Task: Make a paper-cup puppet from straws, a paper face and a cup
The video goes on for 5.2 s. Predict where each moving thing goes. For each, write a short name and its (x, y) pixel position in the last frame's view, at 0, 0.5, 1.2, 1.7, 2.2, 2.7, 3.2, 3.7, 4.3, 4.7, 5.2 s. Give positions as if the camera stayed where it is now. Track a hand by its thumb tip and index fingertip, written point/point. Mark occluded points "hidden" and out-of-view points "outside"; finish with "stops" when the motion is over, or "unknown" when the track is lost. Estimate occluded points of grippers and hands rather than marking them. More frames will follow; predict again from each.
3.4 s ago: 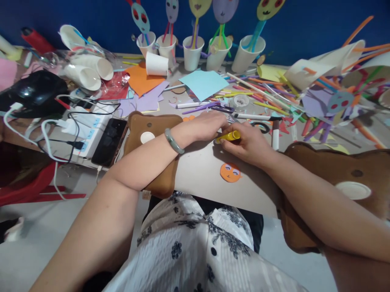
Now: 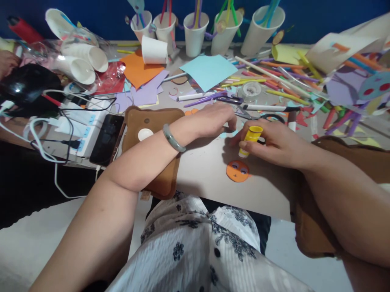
yellow glue stick: (250, 140) (273, 117) (294, 100) hidden (281, 93) (273, 105) stops
small light blue paper ear: (233, 134) (233, 134) (233, 134) (233, 134) (241, 124) (242, 120) (250, 114) (267, 110) (281, 96) (282, 100) (283, 101)
left hand: (223, 128)/(231, 131) (224, 129)/(230, 130) (217, 126)/(220, 126) (217, 127)/(220, 128) (238, 121)/(239, 113) (249, 118)/(241, 105) (251, 117)/(247, 107) (271, 104)/(257, 101) (272, 106)/(260, 109) (276, 110)/(261, 115) (276, 113)/(271, 110)
right hand: (238, 143)/(243, 144) (252, 120)/(259, 122) (255, 108)/(269, 103) (261, 104)/(270, 96) (242, 112)/(246, 106) (232, 116)/(238, 111) (253, 114)/(261, 119) (282, 95)/(279, 103) (280, 99)/(274, 109) (274, 103)/(280, 116) (276, 102)/(284, 118)

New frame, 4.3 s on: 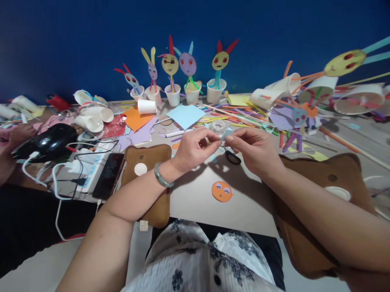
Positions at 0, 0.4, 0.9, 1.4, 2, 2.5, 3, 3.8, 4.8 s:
right hand: (224, 137)/(226, 142) (224, 139)/(233, 146) (225, 138)/(234, 147) (226, 139)/(233, 148) (224, 138)/(237, 148) (225, 138)/(236, 147) (225, 139)/(231, 144) (227, 136)/(231, 146) (224, 137)/(229, 142)

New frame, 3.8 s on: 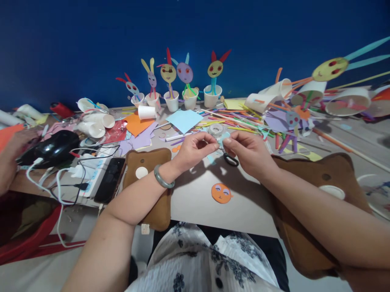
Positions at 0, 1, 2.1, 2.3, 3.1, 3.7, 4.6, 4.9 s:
yellow glue stick: (207, 149) (207, 149) (207, 149) (205, 147) (226, 129) (223, 140) (220, 146) (229, 143)
small light blue paper ear: (224, 138) (221, 138) (208, 127) (208, 127) (208, 128) (213, 132) stops
left hand: (222, 144)/(215, 146) (222, 143)/(213, 144) (212, 131)/(204, 135) (213, 132)/(204, 134) (210, 133)/(205, 136) (216, 138)/(212, 138) (210, 138)/(209, 140) (212, 136)/(208, 138)
right hand: (223, 139)/(228, 149) (221, 140)/(226, 145) (219, 152)/(221, 149) (206, 152)/(209, 146) (231, 133)/(230, 124) (227, 141)/(227, 135) (223, 144)/(224, 143) (231, 142)/(231, 140)

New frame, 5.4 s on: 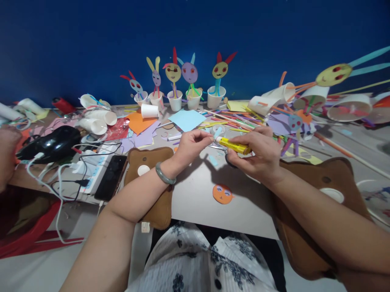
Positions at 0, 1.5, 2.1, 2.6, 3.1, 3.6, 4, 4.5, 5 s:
yellow glue stick: (233, 145) (238, 144) (236, 143) (235, 145) (238, 145) (238, 144) (232, 145) (215, 144) (216, 144)
left hand: (218, 137)/(213, 139) (215, 134)/(211, 136) (214, 134)/(211, 137) (215, 134)/(211, 137) (214, 133)/(210, 136) (214, 134)/(210, 136) (214, 134)/(211, 136) (216, 133)/(210, 135) (213, 132)/(208, 136)
right hand: (229, 146)/(229, 145) (232, 145)/(233, 144) (230, 144)/(235, 144) (230, 145)/(234, 144) (231, 146)/(232, 145) (231, 145)/(232, 144) (226, 145)/(225, 143) (216, 144)/(209, 134) (215, 146)/(215, 143)

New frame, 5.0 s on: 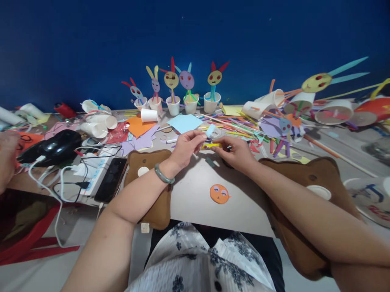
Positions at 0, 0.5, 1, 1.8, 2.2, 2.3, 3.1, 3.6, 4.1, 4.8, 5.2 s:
yellow glue stick: (212, 145) (204, 150) (209, 149) (209, 149) (209, 149) (209, 149) (209, 149) (209, 149) (209, 149) hidden hidden
small light blue paper ear: (210, 131) (211, 130) (216, 138) (229, 132) (227, 137) (222, 144) (218, 148) (229, 135) (229, 133) (226, 139) (226, 139)
orange paper face: (219, 194) (219, 194) (219, 194) (222, 194) (219, 193) (219, 193) (219, 193) (220, 193) (221, 192) (217, 153) (219, 155)
left hand: (209, 134)/(204, 138) (209, 135)/(205, 138) (214, 141)/(210, 145) (225, 195)/(216, 184) (225, 183)/(216, 177) (220, 153)/(214, 154) (216, 148)/(216, 150) (225, 184)/(219, 175) (222, 190)/(218, 187) (218, 151)/(215, 150) (218, 150)/(222, 151)
right hand: (212, 148)/(212, 145) (208, 151)/(209, 148) (218, 140)/(216, 140) (225, 132)/(230, 136) (227, 136)/(230, 141) (224, 139)/(228, 144) (216, 153)/(223, 158) (228, 135)/(234, 140) (227, 134)/(233, 139) (222, 140)/(230, 142) (221, 141)/(232, 144)

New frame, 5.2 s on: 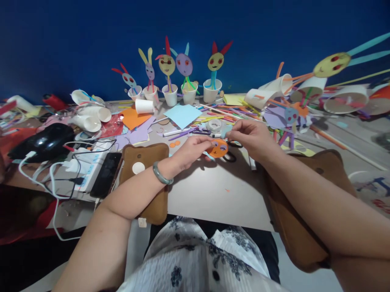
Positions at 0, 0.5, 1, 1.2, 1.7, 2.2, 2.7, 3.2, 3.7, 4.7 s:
small light blue paper ear: (226, 131) (225, 134) (224, 136) (224, 136) (222, 136) (222, 135) (222, 136) (219, 132) (218, 135) (194, 121)
orange paper face: (218, 148) (221, 153) (221, 153) (220, 154) (220, 154) (219, 153) (218, 153) (220, 149) (219, 150) (203, 133)
left hand: (217, 143)/(221, 144) (225, 147)/(223, 150) (223, 147)/(222, 152) (222, 147)/(221, 152) (219, 147)/(220, 153) (217, 147)/(218, 153) (220, 147)/(220, 152) (219, 142)/(218, 147) (220, 144)/(217, 145) (197, 126)/(192, 132)
right hand: (221, 133)/(232, 136) (219, 138)/(231, 138) (218, 141)/(230, 139) (218, 142)/(230, 140) (216, 141)/(228, 140) (216, 145)/(226, 140) (215, 145)/(226, 132) (219, 135)/(223, 129) (214, 144)/(221, 130) (210, 149)/(210, 151)

